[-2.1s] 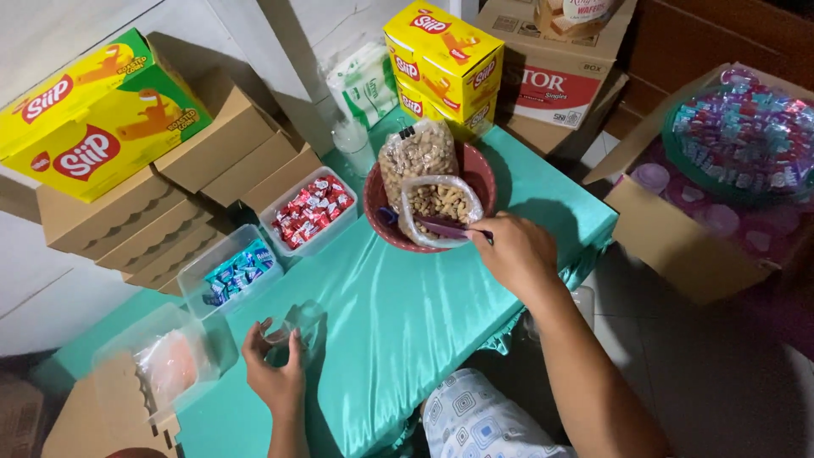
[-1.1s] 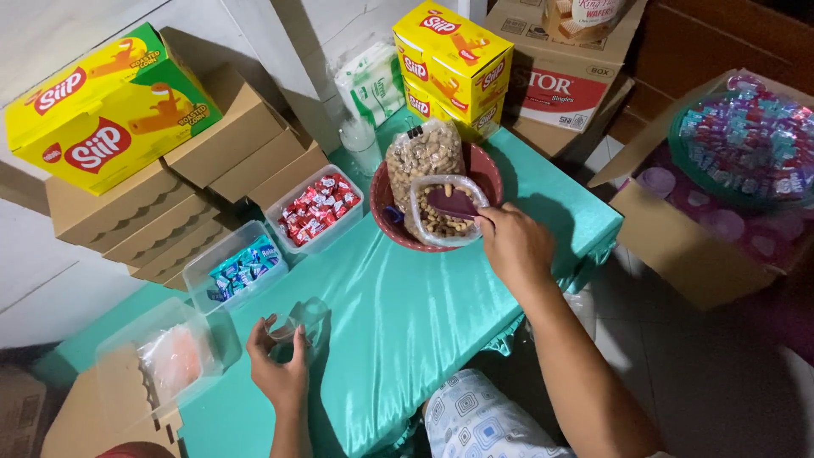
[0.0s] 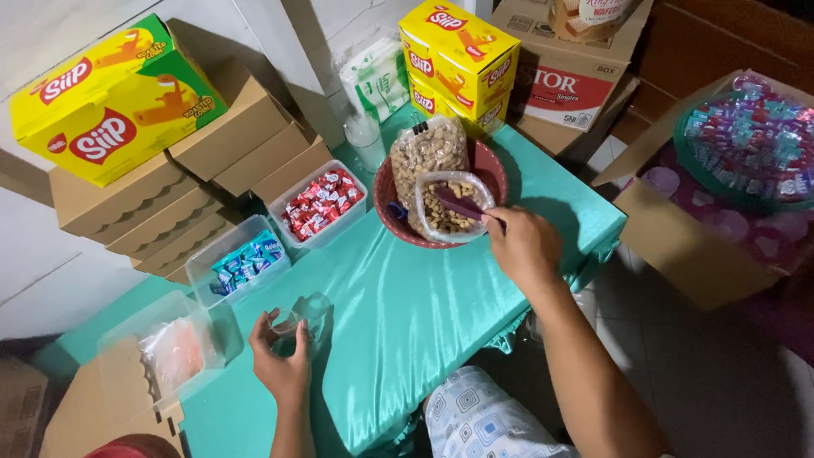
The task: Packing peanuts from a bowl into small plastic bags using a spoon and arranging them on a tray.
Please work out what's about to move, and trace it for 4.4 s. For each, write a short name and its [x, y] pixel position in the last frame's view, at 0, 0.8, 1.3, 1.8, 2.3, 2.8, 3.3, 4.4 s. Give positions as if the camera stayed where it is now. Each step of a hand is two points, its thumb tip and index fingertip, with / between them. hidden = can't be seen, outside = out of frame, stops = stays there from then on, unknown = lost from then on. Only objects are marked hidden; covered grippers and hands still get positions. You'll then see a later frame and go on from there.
purple plastic spoon: [469, 209] [470, 204] [472, 202] [470, 208] [463, 205] [308, 279] [270, 319] [417, 201]
right hand: [489, 222]/[490, 213] [488, 218]/[491, 211] [493, 217]/[494, 208] [491, 224]/[494, 215] [482, 226]/[485, 216] [339, 288]/[333, 277] [296, 321]/[285, 311] [436, 221]/[434, 205]

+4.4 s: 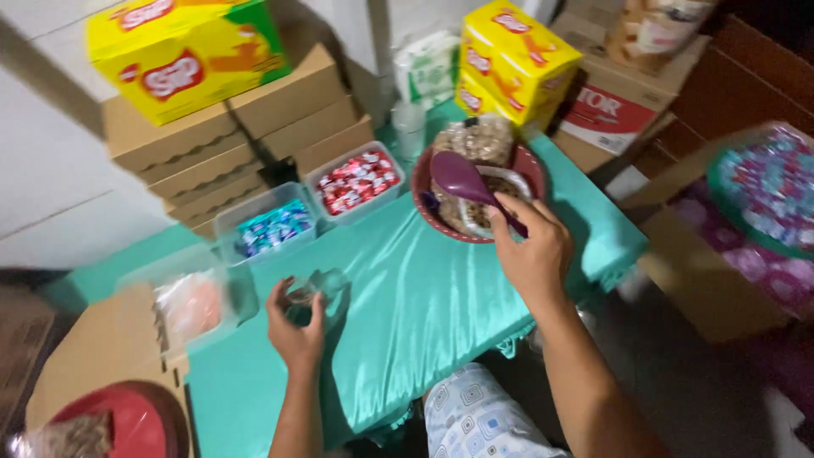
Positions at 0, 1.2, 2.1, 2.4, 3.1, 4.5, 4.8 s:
purple plastic spoon: [476, 190] [505, 222] [501, 224] [497, 221] [511, 207] [316, 276] [328, 265]
right hand: [490, 213]/[493, 197] [518, 236]/[521, 221] [516, 237]/[519, 227] [512, 235]/[515, 225] [531, 226]/[536, 218] [341, 285]/[335, 271] [352, 277]/[346, 264]

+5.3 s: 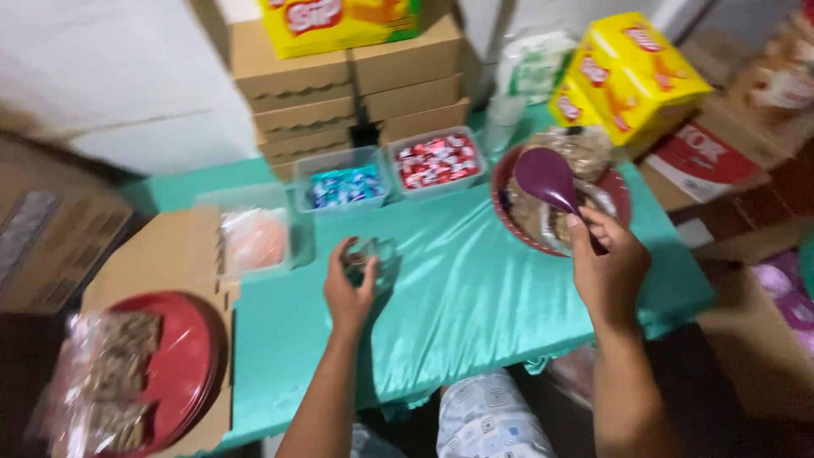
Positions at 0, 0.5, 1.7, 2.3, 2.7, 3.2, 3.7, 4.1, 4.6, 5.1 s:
purple plastic spoon: [560, 195] [600, 224] [604, 231] [594, 228] [587, 233] [591, 234] [597, 228] [601, 213] [458, 207] [390, 240]
right hand: [570, 225]/[576, 214] [614, 249]/[622, 235] [619, 252]/[625, 242] [606, 252]/[612, 240] [603, 254]/[609, 242] [604, 257]/[606, 249] [619, 253]/[622, 243] [624, 242]/[628, 231] [485, 225]/[484, 213] [411, 255]/[407, 241]

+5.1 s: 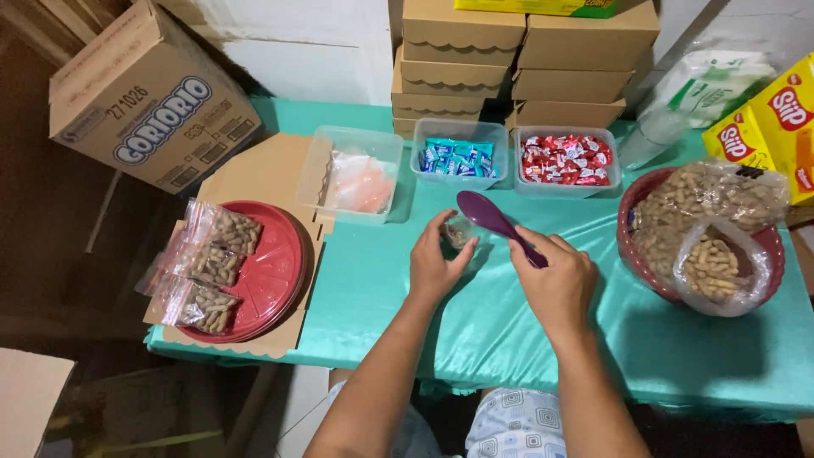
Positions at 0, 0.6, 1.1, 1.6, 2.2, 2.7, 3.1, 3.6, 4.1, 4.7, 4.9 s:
purple plastic spoon: [499, 224] [649, 221] [764, 289] [735, 317] [743, 295] [767, 294] [709, 256] [510, 221] [515, 227] [751, 260] [781, 292]
right hand: [515, 246]/[516, 230] [665, 253]/[678, 241] [781, 321]/[793, 317] [768, 339]/[759, 344] [760, 322]/[762, 322] [791, 326]/[793, 331] [729, 290]/[736, 286] [536, 245]/[539, 241] [532, 249]/[540, 240] [754, 296]/[775, 285] [789, 328]/[812, 318]

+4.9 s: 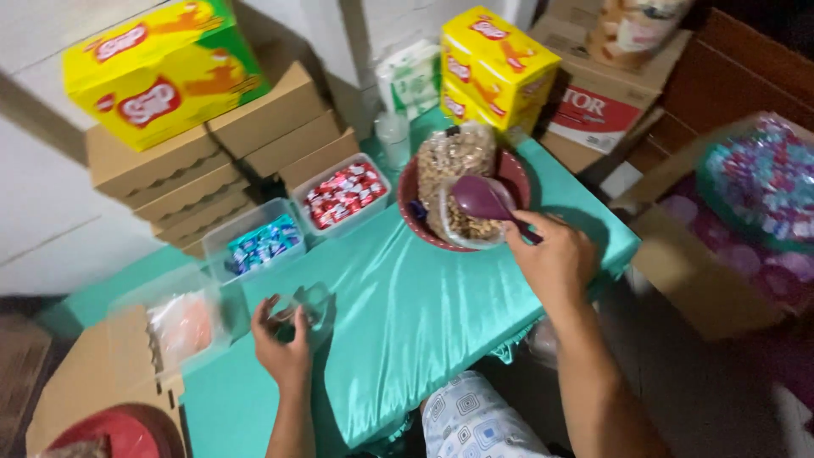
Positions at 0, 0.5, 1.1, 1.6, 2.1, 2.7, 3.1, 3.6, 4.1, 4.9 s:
purple plastic spoon: [493, 206] [482, 213] [479, 213] [477, 213] [484, 212] [455, 202] [334, 250] [281, 296] [324, 269] [485, 228]
right hand: [513, 227]/[519, 211] [499, 230]/[504, 218] [496, 231]/[501, 219] [491, 230]/[496, 217] [501, 228]/[506, 221] [483, 228]/[482, 213] [368, 264]/[365, 250] [306, 304]/[301, 291] [349, 280]/[347, 268] [509, 240]/[512, 237]

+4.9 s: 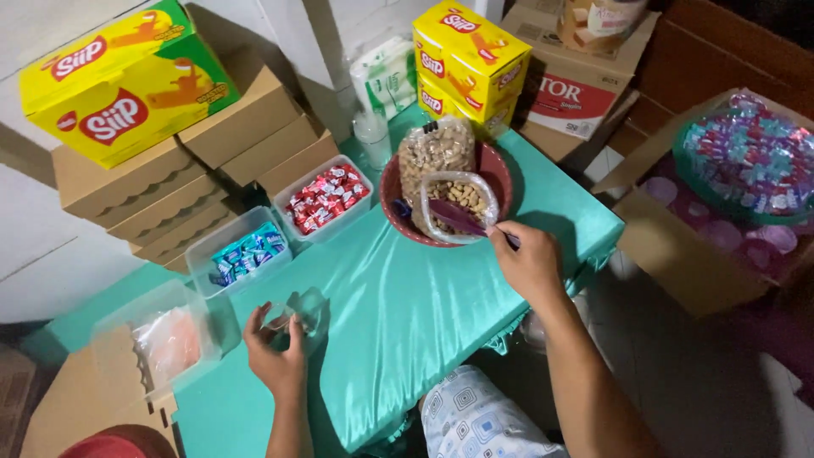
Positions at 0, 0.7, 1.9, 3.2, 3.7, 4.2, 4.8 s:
purple plastic spoon: [468, 221] [464, 207] [470, 210] [476, 214] [477, 210] [480, 206] [475, 215]

